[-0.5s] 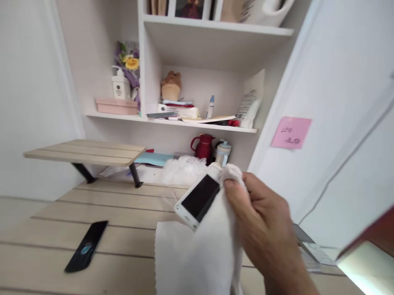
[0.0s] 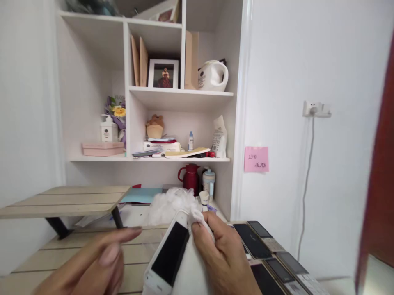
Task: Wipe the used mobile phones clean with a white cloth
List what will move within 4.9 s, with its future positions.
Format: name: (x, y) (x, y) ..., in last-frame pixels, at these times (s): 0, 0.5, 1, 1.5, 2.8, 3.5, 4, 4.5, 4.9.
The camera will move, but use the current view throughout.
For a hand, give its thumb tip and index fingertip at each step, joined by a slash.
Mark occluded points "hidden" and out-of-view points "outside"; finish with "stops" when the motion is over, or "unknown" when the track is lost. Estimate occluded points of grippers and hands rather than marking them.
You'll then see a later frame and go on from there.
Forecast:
small white smartphone: (169, 255) (136, 292) outside outside outside outside outside outside outside
white cleaning cloth: (192, 266) (156, 290) outside outside outside outside outside outside outside
right hand: (197, 223)/(196, 239) (152, 255)/(156, 273) (172, 286)/(175, 292) outside (191, 279)/(189, 268) outside outside outside outside

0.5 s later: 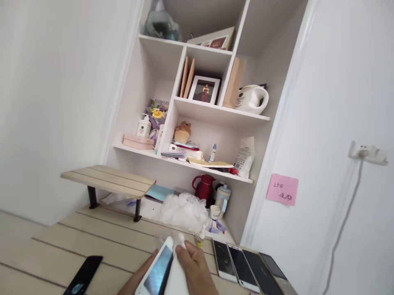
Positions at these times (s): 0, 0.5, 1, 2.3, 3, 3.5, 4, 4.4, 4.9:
small white smartphone: (158, 270) (159, 294) (162, 294) (154, 273) (156, 273) (157, 277) (161, 285) stops
white cleaning cloth: (177, 275) outside outside outside outside outside outside stops
left hand: (159, 253)/(170, 255) (169, 267)/(176, 280) (169, 267)/(179, 285) (156, 253)/(167, 274) (157, 252)/(169, 272) (156, 253)/(172, 275) (160, 256)/(173, 281) (164, 260)/(178, 286) (162, 260)/(176, 282)
right hand: (178, 244)/(176, 261) (188, 278)/(186, 286) outside/(173, 292) (204, 280)/(201, 270) outside outside (188, 288)/outside stops

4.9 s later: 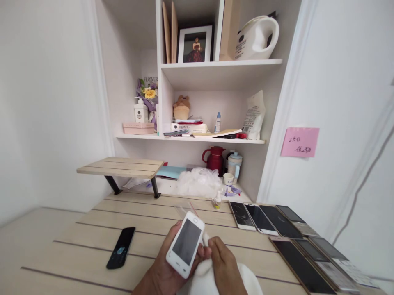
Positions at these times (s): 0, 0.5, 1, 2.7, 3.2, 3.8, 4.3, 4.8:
small white smartphone: (186, 243) (185, 241) (184, 238) (188, 247) (187, 252) (192, 248) (194, 250) (194, 252)
white cleaning cloth: (209, 279) (212, 279) (217, 275) (213, 274) (210, 278) (229, 278) (231, 282) (232, 280)
left hand: (182, 223)/(197, 238) (182, 223)/(195, 235) (180, 223)/(191, 231) (188, 227)/(199, 240) (190, 231)/(200, 252) (192, 233)/(194, 258) (193, 233)/(200, 260) (195, 234)/(195, 262)
right hand: (210, 240)/(210, 256) (212, 241)/(208, 255) (207, 249)/(203, 237) (215, 244)/(212, 230) (213, 242)/(210, 236) (182, 280)/(176, 269) (192, 275)/(182, 257) (184, 279)/(176, 268)

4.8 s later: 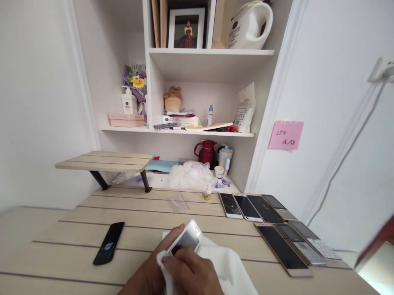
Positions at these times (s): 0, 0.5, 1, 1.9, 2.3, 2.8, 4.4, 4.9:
white cleaning cloth: (219, 266) (220, 267) (220, 267) (222, 268) (222, 268) (222, 268) (218, 269) (205, 270)
left hand: (184, 226)/(184, 253) (185, 225)/(187, 249) (183, 225)/(188, 244) (183, 224)/(191, 248) unknown
right hand: (173, 269)/(165, 259) (170, 276)/(166, 249) (174, 258)/(174, 262) (178, 258)/(172, 248) (183, 258)/(170, 249) (181, 260)/(171, 255) (191, 253)/(177, 241) (198, 242)/(187, 228)

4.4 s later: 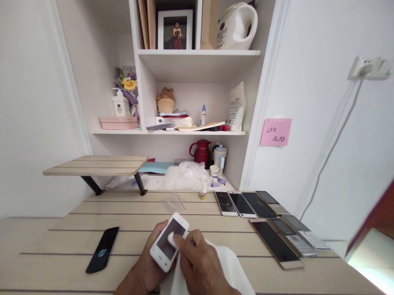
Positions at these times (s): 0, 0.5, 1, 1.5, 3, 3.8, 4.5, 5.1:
small white smartphone: hidden (172, 246) (175, 258) (178, 257) (172, 245) (164, 235) (162, 232) (159, 230)
white cleaning cloth: (212, 269) (200, 271) (200, 266) (200, 265) (203, 265) (206, 272) (214, 271) (213, 272)
right hand: (186, 255)/(172, 243) (192, 243)/(182, 230) (194, 240)/(188, 221) (198, 235)/(189, 219) (195, 237)/(185, 224) (191, 248)/(181, 233) (171, 285)/(152, 278) (174, 279)/(158, 271)

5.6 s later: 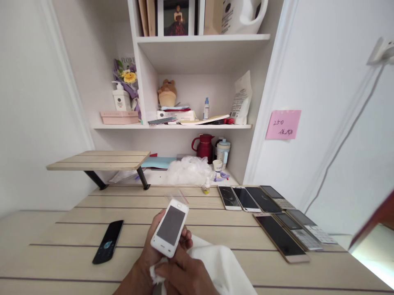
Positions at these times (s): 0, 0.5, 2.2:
small white smartphone: (171, 227) (162, 222) (164, 222)
left hand: (167, 210)/(180, 227) (162, 208)/(174, 222) (163, 209)/(173, 218)
right hand: (170, 275)/(155, 274) (173, 263)/(160, 253) (172, 273)/(158, 259)

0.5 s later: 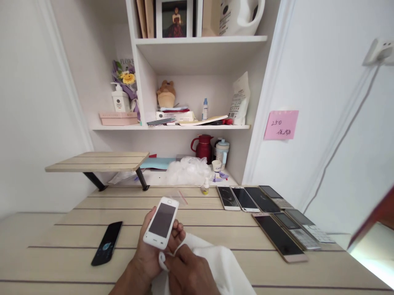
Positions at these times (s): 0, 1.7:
right hand: (172, 264)/(159, 254) (171, 274)/(157, 260)

